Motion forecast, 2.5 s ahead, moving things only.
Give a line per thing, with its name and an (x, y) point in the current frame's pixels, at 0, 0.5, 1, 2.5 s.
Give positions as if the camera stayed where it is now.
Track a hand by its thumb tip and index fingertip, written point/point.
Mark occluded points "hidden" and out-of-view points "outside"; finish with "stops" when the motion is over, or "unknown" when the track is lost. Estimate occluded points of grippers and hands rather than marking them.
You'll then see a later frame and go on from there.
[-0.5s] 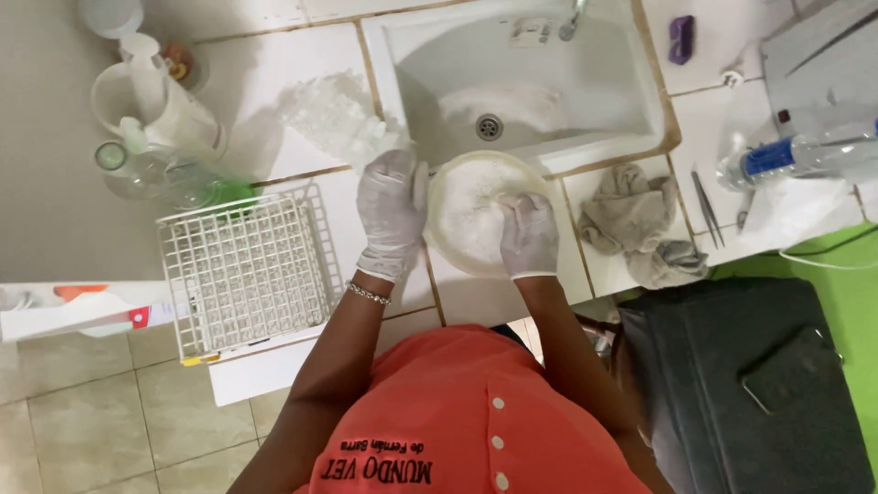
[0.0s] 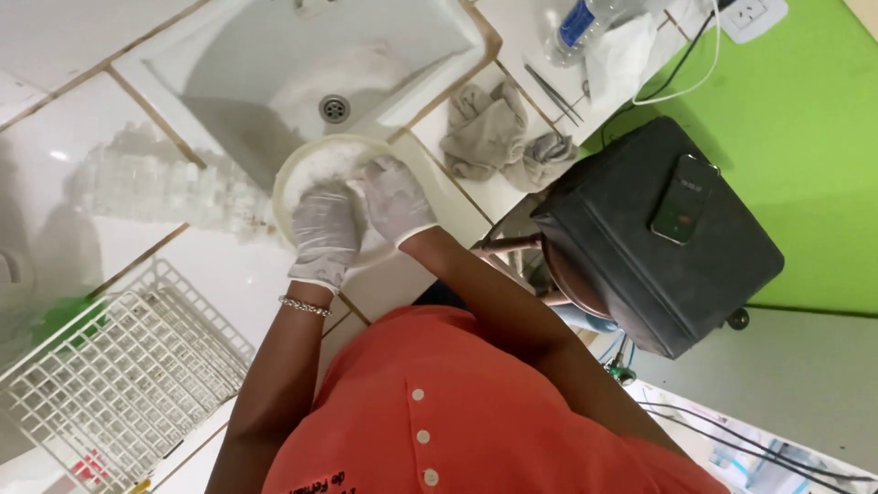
small test tube brush: (357, 174) (368, 168) (381, 160) (379, 145)
left hand: (343, 190)/(343, 199) (335, 198)/(334, 199) (355, 184)/(361, 176) (356, 185)/(357, 170)
right hand: (366, 187)/(374, 191) (363, 186)/(367, 176) (375, 161)/(380, 148) (396, 119)/(395, 130)

